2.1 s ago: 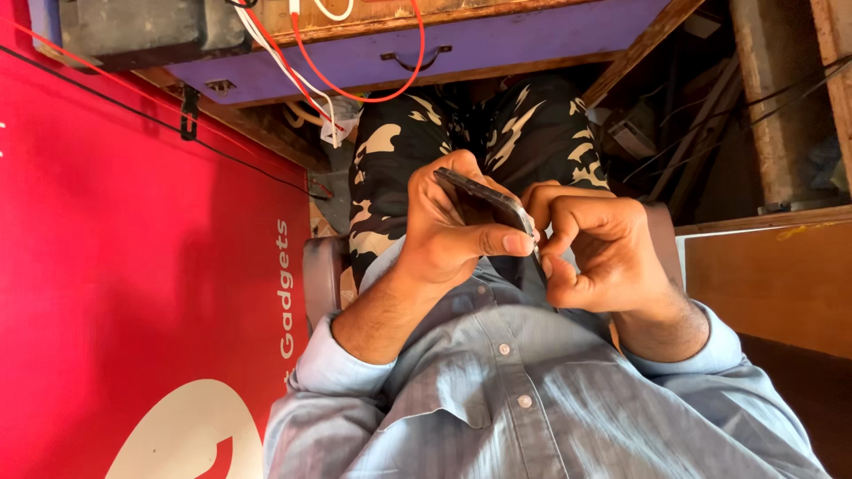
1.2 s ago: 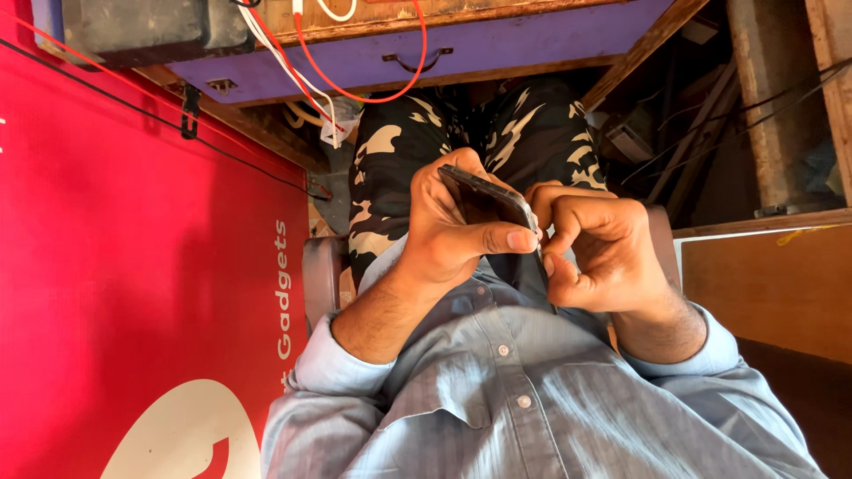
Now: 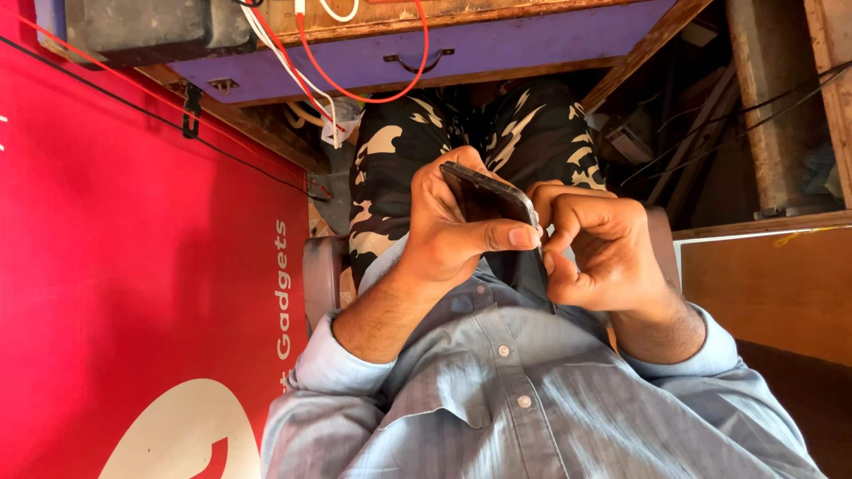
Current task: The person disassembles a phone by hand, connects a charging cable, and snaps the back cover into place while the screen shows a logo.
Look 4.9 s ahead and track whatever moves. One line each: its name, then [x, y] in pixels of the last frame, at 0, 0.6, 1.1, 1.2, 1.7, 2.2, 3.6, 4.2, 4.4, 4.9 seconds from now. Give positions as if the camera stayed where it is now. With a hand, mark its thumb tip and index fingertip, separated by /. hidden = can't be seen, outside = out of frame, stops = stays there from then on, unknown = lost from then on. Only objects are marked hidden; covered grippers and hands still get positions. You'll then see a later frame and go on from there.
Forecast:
black POCO phone with exposed battery: [499, 209] [499, 208] [503, 227] [494, 213] [551, 144] [558, 154] [440, 150] [470, 176] stops
left hand: [527, 235]/[482, 202] [525, 234]/[478, 202] [518, 201]/[481, 180] [503, 182]/[471, 162] [490, 179]/[479, 108] [498, 193]/[493, 144] [452, 174]/[468, 66] [486, 214]/[536, 113] [490, 217]/[538, 116] [493, 212]/[540, 119]
right hand: [546, 255]/[565, 258] [546, 252]/[564, 255] [551, 231]/[552, 228] [546, 240]/[535, 213] [543, 207]/[532, 171] [552, 213]/[542, 189] [630, 211]/[620, 163] [617, 201]/[621, 184] [615, 202]/[620, 187] [613, 201]/[617, 190]

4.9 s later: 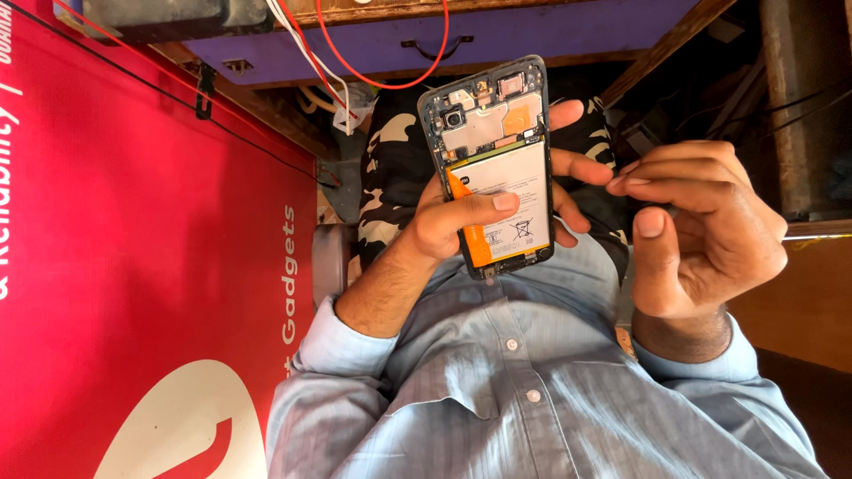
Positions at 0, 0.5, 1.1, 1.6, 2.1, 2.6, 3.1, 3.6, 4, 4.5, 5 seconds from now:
black POCO phone with exposed battery: [493, 168] [487, 171] [476, 201] [451, 172] [428, 145] [407, 122] [206, 93] [265, 66] [290, 58] [288, 66] [329, 125]
pair of white charging cables: [311, 56] [311, 56] [311, 56] [311, 56] [311, 56] [311, 56] [311, 56] [311, 56] [311, 56] [301, 32] [333, 54]
left hand: [510, 203]/[563, 108] [505, 200]/[560, 111] [500, 164]/[544, 52] [550, 98]/[576, 17] [521, 86]/[549, 17] [402, 103]/[443, 16] [217, 114]/[234, 10] [285, 81]/[261, 4] [304, 72]/outside [300, 63]/[308, 3] [338, 129]/[371, 87]
right hand: [637, 196]/[641, 185] [633, 199]/[635, 189] [601, 211]/[596, 190] [711, 190]/[704, 167] [714, 196]/[705, 177] [772, 205]/[775, 186] [683, 196]/[682, 182] [672, 191]/[670, 185] [650, 191]/[650, 179] [607, 184]/[614, 182] [579, 200]/[582, 184]

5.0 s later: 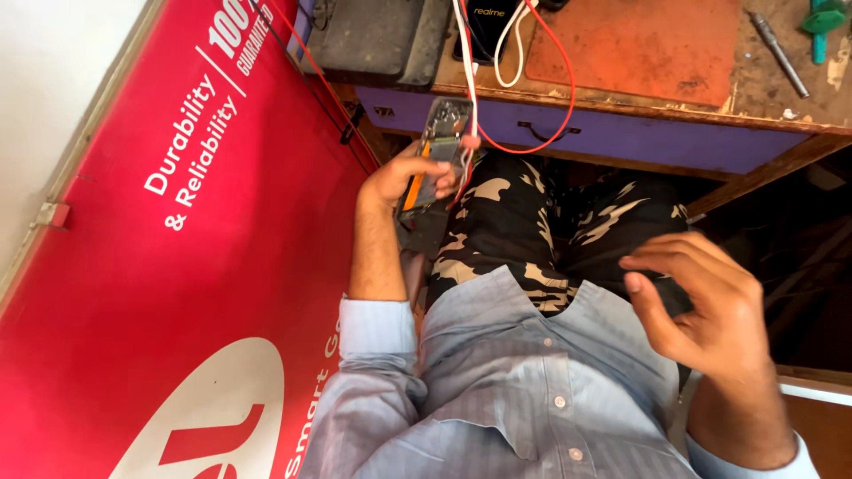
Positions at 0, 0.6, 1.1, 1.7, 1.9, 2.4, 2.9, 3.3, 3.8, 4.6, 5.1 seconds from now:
black POCO phone with exposed battery: [437, 162] [493, 153] [520, 179] [466, 146] [463, 140] [466, 170] [498, 190] [502, 186] [451, 146] [362, 108] [371, 107]
pair of white charging cables: [474, 120] [586, 125] [584, 145] [561, 143] [564, 136] [559, 164] [576, 158] [506, 99] [501, 110] [466, 106] [468, 83]
left hand: [444, 167]/[477, 143] [478, 194]/[549, 119] [491, 214]/[571, 141] [453, 143]/[502, 84] [461, 136]/[490, 74] [448, 164]/[469, 99] [462, 172]/[503, 125] [470, 175]/[509, 124] [434, 141]/[459, 90] [353, 110]/[364, 53] [358, 103]/[372, 49]
right hand: [629, 273]/[634, 260] [566, 310]/[568, 215] [585, 245]/[640, 187] [722, 251]/[732, 222] [727, 256]/[724, 225] [659, 268]/[676, 254] [604, 266]/[623, 215] [614, 274]/[608, 241] [560, 278]/[541, 254] [524, 136]/[533, 106] [526, 21]/[534, 13]

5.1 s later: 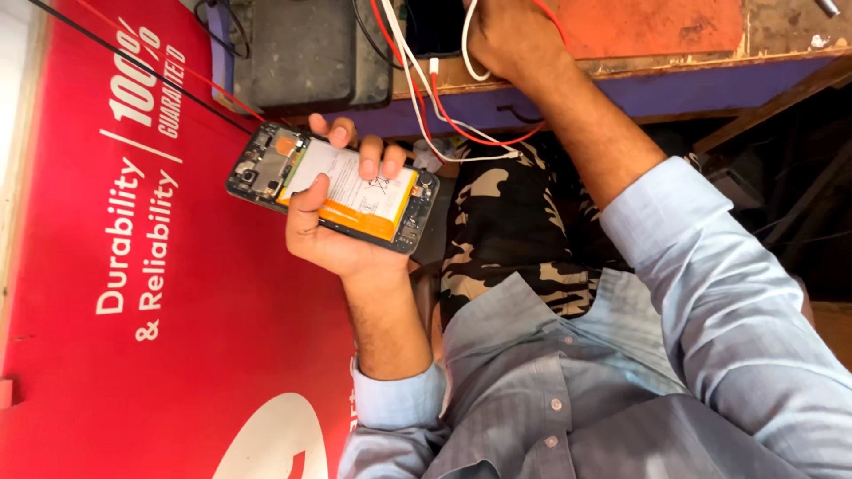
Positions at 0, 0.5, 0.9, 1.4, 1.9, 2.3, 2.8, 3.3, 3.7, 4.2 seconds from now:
black POCO phone with exposed battery: [333, 188] [333, 189] [335, 188] [340, 189] [340, 188] [340, 186] [342, 186] [343, 187] [346, 186] [350, 185]
white charging cable with orange tip: [477, 76] [477, 76] [477, 76] [477, 76] [477, 76] [556, 113] [551, 105] stops
dark blue smartphone: hidden hidden outside outside outside [547, 6] [544, 8] outside outside outside
right hand: [473, 17]/[479, 6] outside outside unknown

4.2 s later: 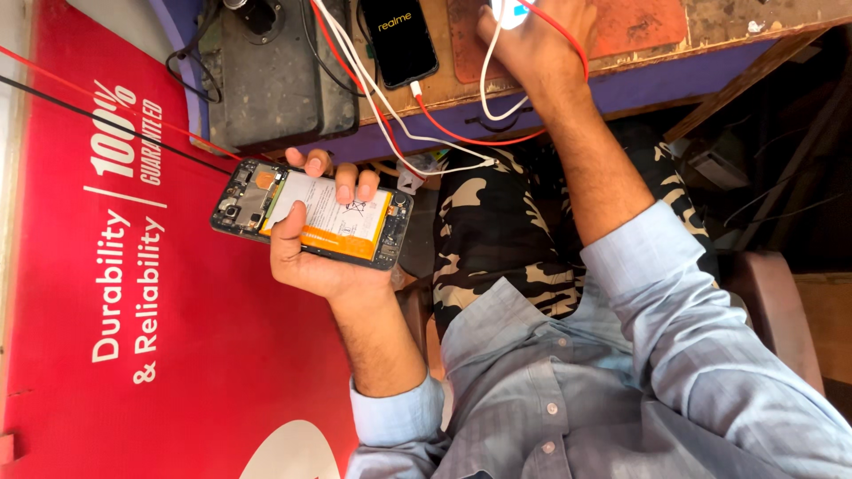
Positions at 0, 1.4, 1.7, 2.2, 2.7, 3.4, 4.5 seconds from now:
black POCO phone with exposed battery: [313, 213] [315, 211] [315, 212] [332, 211] [306, 223] [337, 232] [356, 240]
white charging cable with orange tip: [493, 117] [493, 117] [493, 117] [471, 132] [445, 99] [486, 177] [522, 155]
dark blue smartphone: [511, 11] [512, 15] [481, 14] [458, 0] stops
left hand: [296, 217]/[292, 155] [299, 215]/[295, 153] [301, 214]/[296, 155] [323, 226]/[320, 145] [290, 241]/[284, 161] [325, 259]/[317, 174] [365, 269]/[342, 168]
right hand: [490, 13]/[527, 0] [488, 26]/[532, 17] [466, 33]/[491, 12] [519, 50]/[514, 28] [429, 170]/[431, 137] [457, 272]/[455, 250] [461, 298]/[471, 254]

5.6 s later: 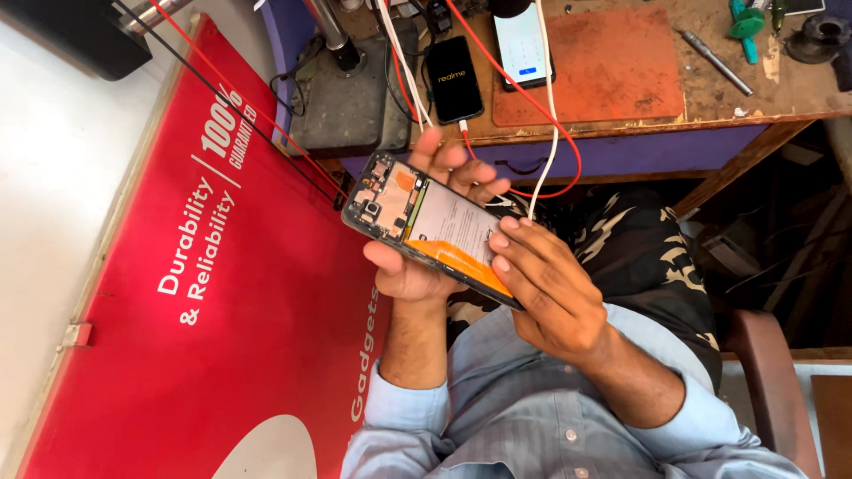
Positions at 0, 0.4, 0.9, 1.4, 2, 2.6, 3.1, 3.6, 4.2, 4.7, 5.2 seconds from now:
black POCO phone with exposed battery: [439, 228] [437, 233] [441, 238] [443, 238] [452, 231] [514, 231] [531, 243] [542, 250] [550, 260] [536, 238] [571, 226]
white charging cable with orange tip: [550, 160] [549, 163] [552, 162] [551, 164] [552, 161] [555, 164] [556, 162] [557, 163] [547, 159] [545, 148] [534, 130]
left hand: [364, 260]/[437, 139] [377, 265]/[403, 170] [383, 262]/[398, 192] [391, 244]/[395, 186] [418, 228]/[400, 190] [549, 239]/[505, 203] [562, 238]/[526, 210] [554, 227]/[532, 206] [577, 244]/[555, 217] [566, 223]/[540, 201] [495, 202]/[533, 174]
right hand: [513, 269]/[497, 255] [514, 273]/[496, 257] [501, 273]/[500, 250] [507, 277]/[498, 245] [495, 287]/[506, 236] [544, 269]/[551, 247] [560, 271]/[564, 255] [591, 264]/[583, 252] [589, 269]/[590, 269] [564, 270]/[571, 259] [597, 243]/[608, 251]

